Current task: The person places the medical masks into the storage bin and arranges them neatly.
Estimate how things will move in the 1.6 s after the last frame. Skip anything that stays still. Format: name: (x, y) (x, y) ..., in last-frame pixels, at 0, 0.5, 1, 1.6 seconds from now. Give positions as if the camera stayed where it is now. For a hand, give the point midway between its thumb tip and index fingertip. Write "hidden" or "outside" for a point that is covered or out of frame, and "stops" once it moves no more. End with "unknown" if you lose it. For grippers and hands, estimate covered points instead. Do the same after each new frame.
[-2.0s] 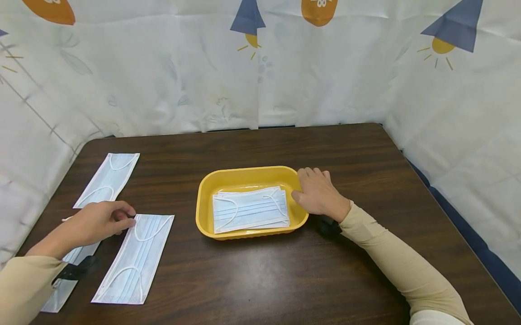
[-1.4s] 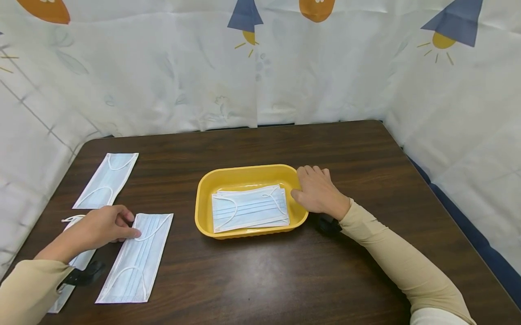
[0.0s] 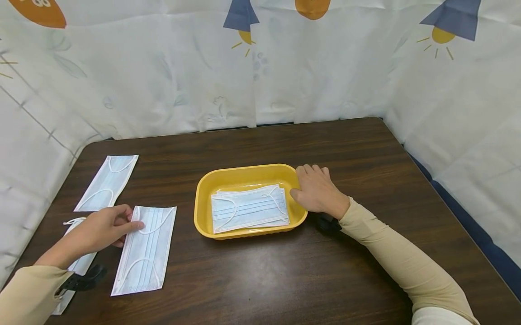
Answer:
light blue medical mask: (146, 249) (147, 249) (143, 235) (137, 214)
left hand: (125, 230) (128, 237) (126, 219) (121, 195)

